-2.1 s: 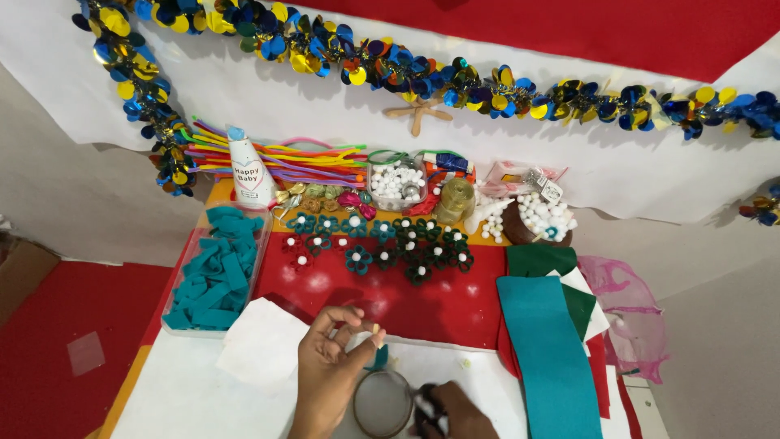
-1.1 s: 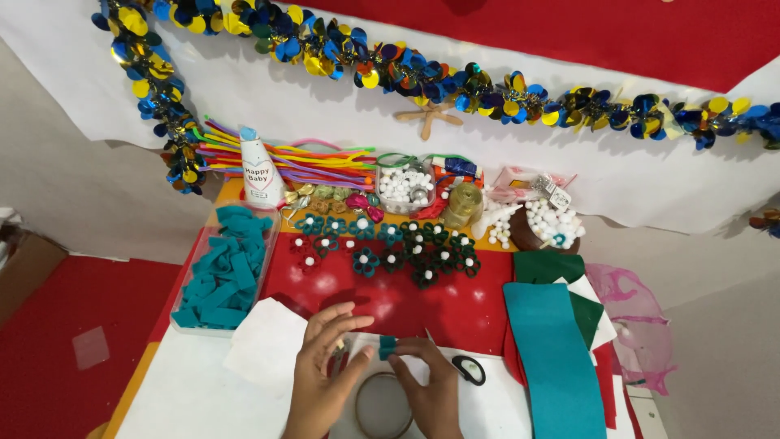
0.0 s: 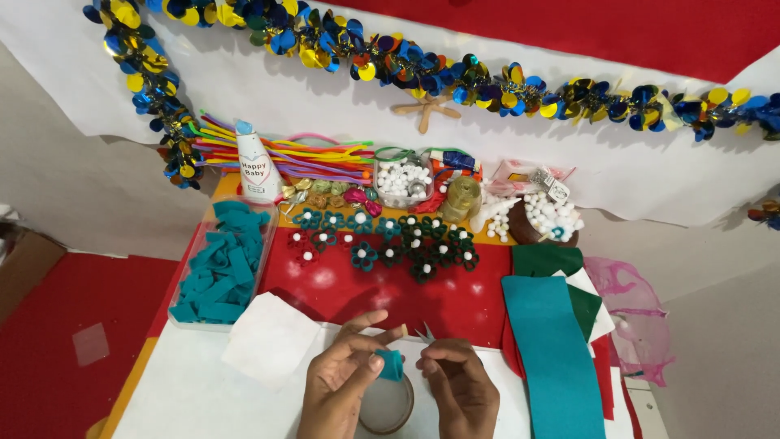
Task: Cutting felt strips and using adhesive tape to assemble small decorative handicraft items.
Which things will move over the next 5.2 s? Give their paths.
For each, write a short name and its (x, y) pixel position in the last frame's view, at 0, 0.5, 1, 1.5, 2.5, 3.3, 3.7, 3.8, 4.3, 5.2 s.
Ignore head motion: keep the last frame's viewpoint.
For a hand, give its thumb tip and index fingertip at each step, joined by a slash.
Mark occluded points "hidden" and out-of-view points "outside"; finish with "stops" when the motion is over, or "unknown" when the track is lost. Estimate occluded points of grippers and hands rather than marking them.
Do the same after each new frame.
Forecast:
small teal felt strip: (389, 365) (391, 392) (400, 388) (407, 381) (407, 392) (405, 391) (404, 391) (404, 389) (428, 361) (432, 361)
left hand: (380, 357)/(388, 353) (387, 383)/(387, 380) (397, 379)/(396, 379) (404, 373)/(406, 375) (406, 388)/(409, 385) (405, 383)/(408, 380) (404, 387)/(406, 377) (401, 389)/(405, 378) (403, 379)/(407, 335) (414, 377)/(425, 345)
right hand: (428, 360)/(425, 352) (409, 356)/(408, 342) (428, 354)/(433, 358) (424, 374)/(428, 377) (420, 373)/(421, 382) (420, 382)/(421, 380) (419, 385)/(421, 380) (418, 385)/(422, 379) (444, 365)/(444, 362) (446, 363)/(446, 359)

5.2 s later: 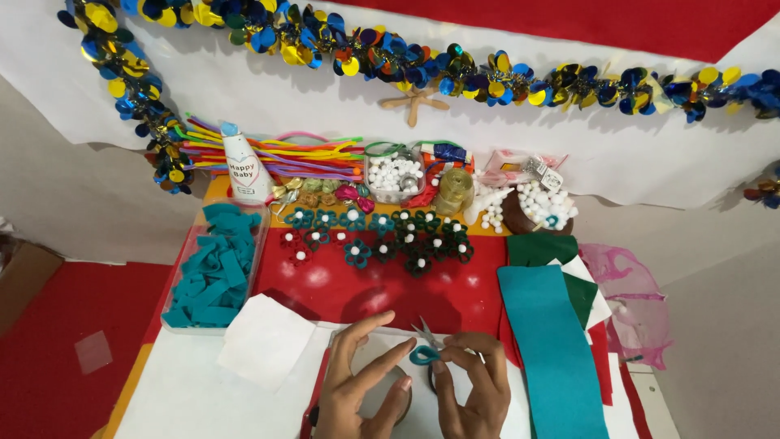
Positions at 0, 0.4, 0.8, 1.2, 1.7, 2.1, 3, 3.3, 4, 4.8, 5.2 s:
small teal felt strip: (424, 356) (418, 359) (419, 349) (414, 344) (399, 294) (394, 303) stops
left hand: (405, 372)/(416, 340) (404, 360)/(419, 340) (392, 358)/(405, 328) (394, 362)/(402, 329) (361, 321)/(361, 302) (373, 330)/(365, 305) (405, 357)/(393, 346) (405, 372)/(395, 360) (359, 353)/(363, 333) (228, 268)/(227, 256) (291, 304)/(284, 285)
right hand: (438, 357)/(438, 353) (432, 359)/(430, 350) (428, 355)/(429, 352) (420, 351)/(427, 346) (403, 303)/(407, 303) (399, 313)/(402, 307) (440, 327)/(435, 335) (443, 334)/(440, 338) (434, 347)/(432, 351) (446, 357)/(446, 358) (447, 345)/(446, 346)

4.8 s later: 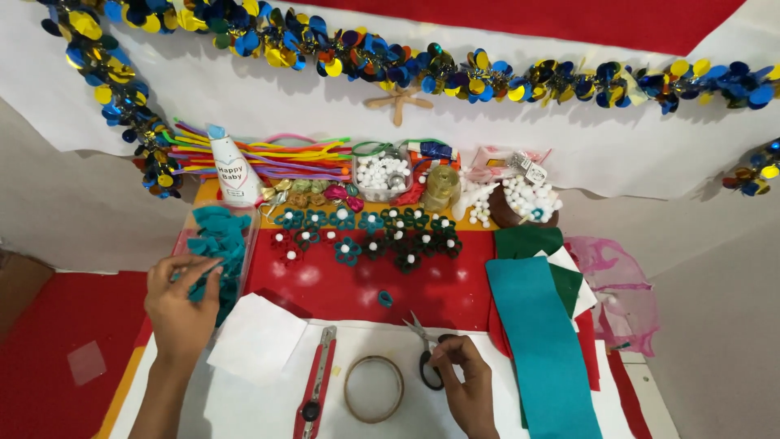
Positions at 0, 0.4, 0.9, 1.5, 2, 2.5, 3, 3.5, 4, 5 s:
small teal felt strip: hidden (293, 288) (382, 327) (384, 346) (384, 360) (393, 382) (396, 376) (392, 360) (390, 359) (406, 346)
left hand: (218, 270)/(216, 259) (280, 302)/(274, 284) (367, 338)/(369, 326) (374, 344)/(375, 332) (384, 358)/(381, 343) (399, 379)/(383, 348) (412, 393)/(389, 355) (401, 367)/(389, 352) (398, 363)/(392, 354) (389, 381)/(378, 332)
right hand: (437, 351)/(436, 352) (436, 338)/(434, 339) (423, 352)/(421, 361) (421, 357)/(422, 367) (419, 366)/(419, 368) (415, 373)/(410, 368) (402, 374)/(410, 369) (410, 359)/(412, 349) (408, 355)/(417, 353) (422, 353)/(423, 348)

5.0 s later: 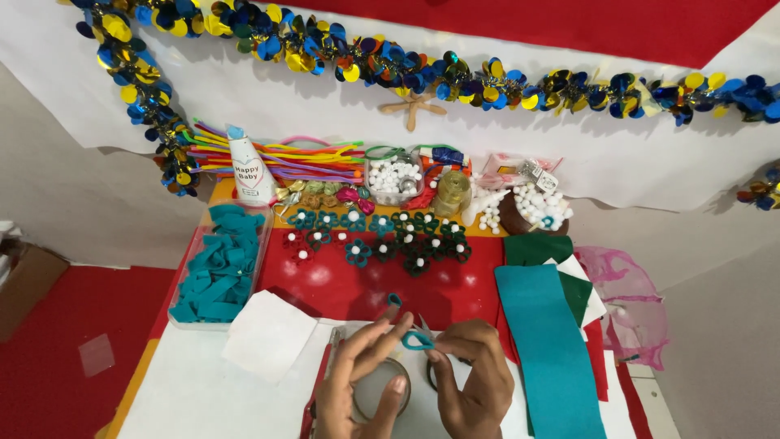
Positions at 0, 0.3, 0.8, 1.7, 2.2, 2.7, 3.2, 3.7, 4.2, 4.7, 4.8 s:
small teal felt strip: (418, 341) (415, 341) (413, 289) (400, 297) stops
left hand: (402, 374)/(392, 326) (405, 371)/(397, 326) (312, 348)/(300, 313) (283, 344)/(279, 324) (290, 346)/(288, 328) (301, 351)/(299, 333) (310, 353)/(308, 334) (308, 356)/(305, 332) (217, 285)/(202, 298) (229, 275)/(230, 266) (226, 270)/(229, 263)
right hand: (433, 349)/(434, 344) (431, 346)/(430, 339) (420, 298)/(423, 299) (395, 309)/(406, 308) (398, 308)/(406, 307) (393, 308)/(407, 305) (396, 306)/(404, 304) (391, 312)/(411, 294) (434, 312)/(430, 313) (450, 317)/(444, 326) (449, 316)/(444, 324)

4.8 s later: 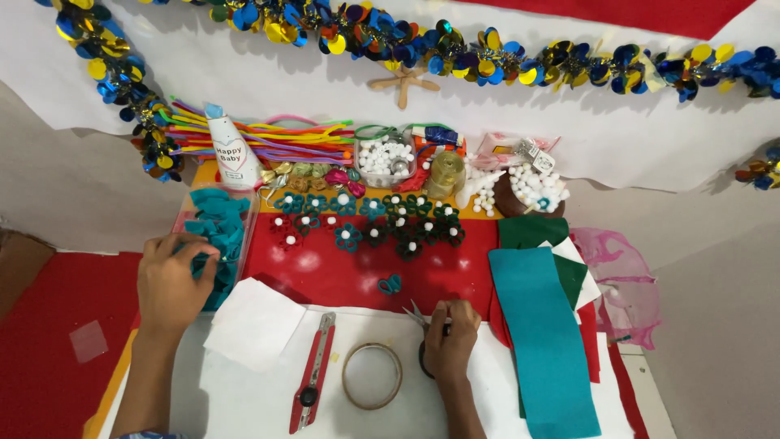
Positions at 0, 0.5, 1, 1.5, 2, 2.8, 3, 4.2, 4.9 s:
black-handled scissors: (428, 332) (428, 332) (428, 333) (457, 345) (419, 365) (422, 368) (424, 367) (424, 378) (408, 381)
roll of yellowish tape: (372, 376) (372, 376) (375, 375) (379, 365) (374, 351) (376, 356) (374, 357) (371, 390) (371, 390)
left hand: (211, 258)/(213, 251) (223, 271)/(218, 255) (374, 362)/(361, 345) (389, 369)/(385, 335) (385, 370)/(381, 319) (386, 378)/(378, 322) (384, 379)/(375, 322) (378, 334)/(384, 334) (382, 340)/(385, 340)
right hand: (442, 303)/(437, 311) (417, 324)/(409, 321) (432, 354)/(454, 331) (433, 369)/(457, 340) (406, 401)/(435, 363) (414, 391)/(447, 367) (418, 387)/(446, 362) (397, 413)/(434, 371) (377, 391)/(412, 382)

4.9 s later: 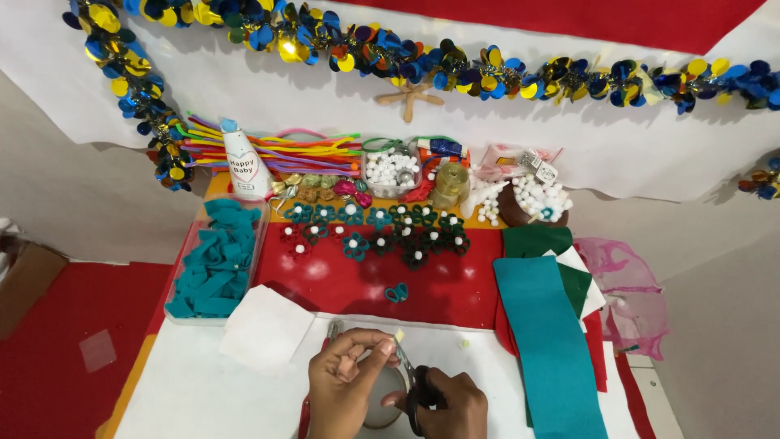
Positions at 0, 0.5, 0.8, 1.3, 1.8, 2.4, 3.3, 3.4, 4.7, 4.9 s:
black-handled scissors: (413, 379) (410, 384) (438, 355) stops
small teal felt strip: hidden hidden hidden hidden hidden (211, 281) (371, 339) (376, 339) (404, 361) (403, 365)
small piece of yellowish tape: (399, 335) (358, 337) (355, 316) hidden hidden (193, 231) (330, 290) (336, 294) (363, 341) (362, 341)
small piece of yellowish tape: hidden hidden (372, 331) hidden hidden (216, 248) (350, 306) (353, 307) (390, 338) (390, 342)
left hand: (387, 344)/(390, 344) (384, 346)/(363, 337) (352, 337)/(358, 316) (230, 280)/(205, 235) (206, 281)/(190, 242) (229, 275)/(192, 228) (368, 333)/(329, 290) (373, 333)/(335, 295) (407, 381)/(363, 334) (409, 376)/(364, 337)
right hand: (382, 396)/(417, 388) (392, 407)/(426, 393) (441, 389)/(457, 345) (432, 375)/(441, 351) (438, 383)/(446, 368) (426, 384)/(432, 369) (363, 390)/(379, 363) (362, 393)/(383, 364) (413, 363)/(414, 352) (412, 365)/(412, 354)

